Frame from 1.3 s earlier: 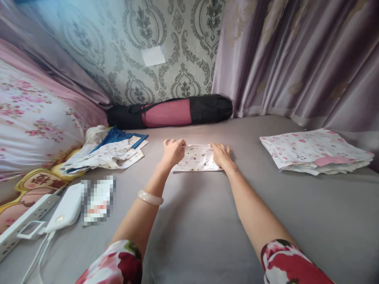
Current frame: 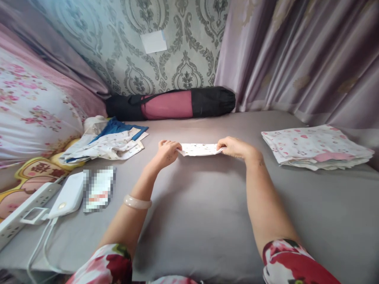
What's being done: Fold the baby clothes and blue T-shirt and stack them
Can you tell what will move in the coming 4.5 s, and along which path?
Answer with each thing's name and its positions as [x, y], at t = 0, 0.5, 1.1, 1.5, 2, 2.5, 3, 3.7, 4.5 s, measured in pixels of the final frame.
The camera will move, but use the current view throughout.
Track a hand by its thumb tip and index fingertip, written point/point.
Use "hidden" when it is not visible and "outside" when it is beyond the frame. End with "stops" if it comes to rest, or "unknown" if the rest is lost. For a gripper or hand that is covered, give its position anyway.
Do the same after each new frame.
left hand: [174, 152]/[181, 152] [179, 161]/[181, 164] [196, 155]/[197, 147] [196, 154]/[197, 147] [197, 155]/[194, 147] [196, 152]/[193, 146] [192, 153]/[188, 147] [187, 151]/[187, 147] [182, 150]/[182, 145]
right hand: [224, 151]/[217, 152] [217, 158]/[217, 161] [198, 154]/[197, 146] [198, 154]/[197, 146] [202, 156]/[200, 147] [202, 155]/[202, 147] [204, 155]/[205, 147] [211, 153]/[215, 146] [216, 151]/[221, 144]

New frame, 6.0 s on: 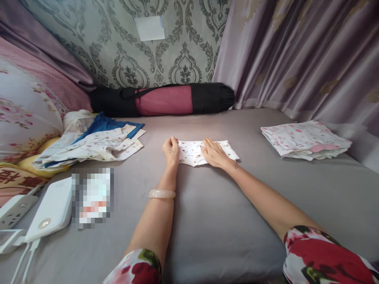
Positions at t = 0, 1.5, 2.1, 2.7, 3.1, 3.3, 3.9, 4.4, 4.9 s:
left hand: [173, 137]/[178, 141] [164, 137]/[172, 140] [157, 133]/[166, 139] [152, 134]/[162, 138] [156, 133]/[164, 138] [171, 130]/[176, 134] [197, 149]/[199, 145] [200, 148]/[200, 143] [202, 150]/[200, 144]
right hand: [202, 147]/[204, 141] [187, 149]/[189, 141] [179, 149]/[183, 141] [174, 149]/[179, 141] [175, 148]/[179, 141] [185, 146]/[187, 138] [202, 150]/[201, 142] [206, 148]/[207, 140] [207, 149]/[208, 143]

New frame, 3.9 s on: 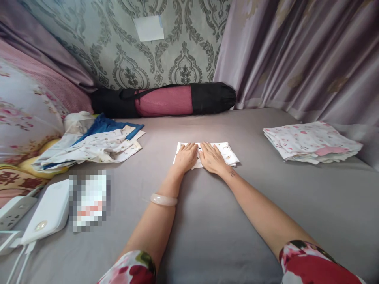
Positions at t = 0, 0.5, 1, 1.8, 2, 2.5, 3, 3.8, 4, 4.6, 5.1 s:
left hand: [196, 151]/[199, 147] [199, 150]/[199, 145] [201, 152]/[199, 146] [198, 151]/[196, 146] [200, 150]/[198, 147] [202, 153]/[200, 146] [198, 150]/[195, 146] [192, 149]/[186, 144] [191, 149]/[186, 144] [180, 148]/[177, 149] [182, 148]/[179, 150]
right hand: [201, 152]/[201, 144] [206, 150]/[206, 142] [206, 152]/[207, 145] [211, 150]/[213, 144] [210, 149]/[212, 143] [206, 152]/[207, 144] [212, 150]/[215, 144] [216, 149]/[221, 143] [216, 149]/[220, 143] [236, 147]/[233, 150] [230, 149]/[231, 151]

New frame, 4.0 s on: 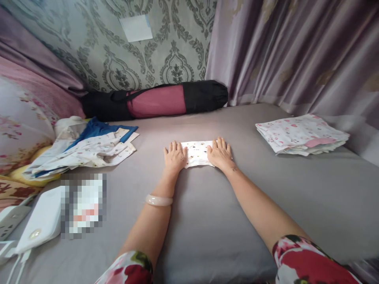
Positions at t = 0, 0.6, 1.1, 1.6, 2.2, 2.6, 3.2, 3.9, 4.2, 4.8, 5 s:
folded white patterned baby garment: [197, 153] [202, 154] [201, 153] [200, 154] [232, 143] [273, 133] [321, 122] [313, 126] [304, 130] stops
left hand: [185, 148]/[180, 143] [174, 147]/[171, 149] [176, 147]/[173, 150] [178, 148]/[172, 150] [206, 136]/[202, 141] [242, 128]/[238, 131] [283, 125]/[280, 128] [277, 130]/[275, 132] [229, 140]/[228, 139] [207, 142]/[204, 139] [208, 141]/[204, 139]
right hand: [209, 147]/[214, 141] [229, 143]/[227, 146] [224, 146]/[225, 148] [220, 147]/[225, 148] [249, 137]/[253, 138] [285, 126]/[285, 126] [333, 113]/[332, 114] [334, 117]/[328, 116] [326, 123]/[324, 120] [311, 123]/[321, 122] [309, 124]/[329, 119]

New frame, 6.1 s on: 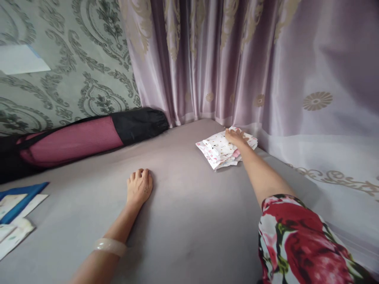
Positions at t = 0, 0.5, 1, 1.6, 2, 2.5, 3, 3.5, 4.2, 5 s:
left hand: [150, 175]/[148, 172] [150, 175]/[149, 172] [149, 175]/[148, 172] [149, 175]/[148, 173] [149, 175]/[148, 173] [148, 177]/[148, 177] [146, 177]/[146, 174] [136, 175]/[141, 170] outside outside
right hand: [228, 128]/[230, 131] [218, 136]/[224, 134] [215, 137]/[221, 134] [202, 148]/[204, 140] [201, 149]/[203, 141] [180, 167]/[180, 159] [154, 180]/[156, 172] [144, 185]/[149, 176] stops

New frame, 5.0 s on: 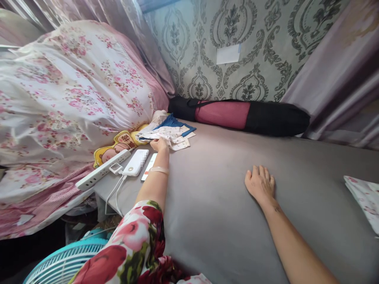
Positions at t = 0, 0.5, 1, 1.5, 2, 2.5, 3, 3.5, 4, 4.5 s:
white patterned long-sleeved baby top: [166, 137] [171, 133] [192, 139] [218, 147] [237, 156] [248, 161] [248, 168] [247, 165] [245, 163] [241, 161]
left hand: [163, 136]/[161, 135] [177, 131]/[174, 135] unknown
right hand: [250, 172]/[254, 168] [250, 172]/[254, 167] [251, 173]/[252, 167] [243, 165]/[243, 160] [275, 160]/[270, 162] [287, 157]/[287, 160] [289, 175]/[292, 176] [260, 173]/[264, 171] [267, 167]/[263, 163] [270, 162]/[268, 164]

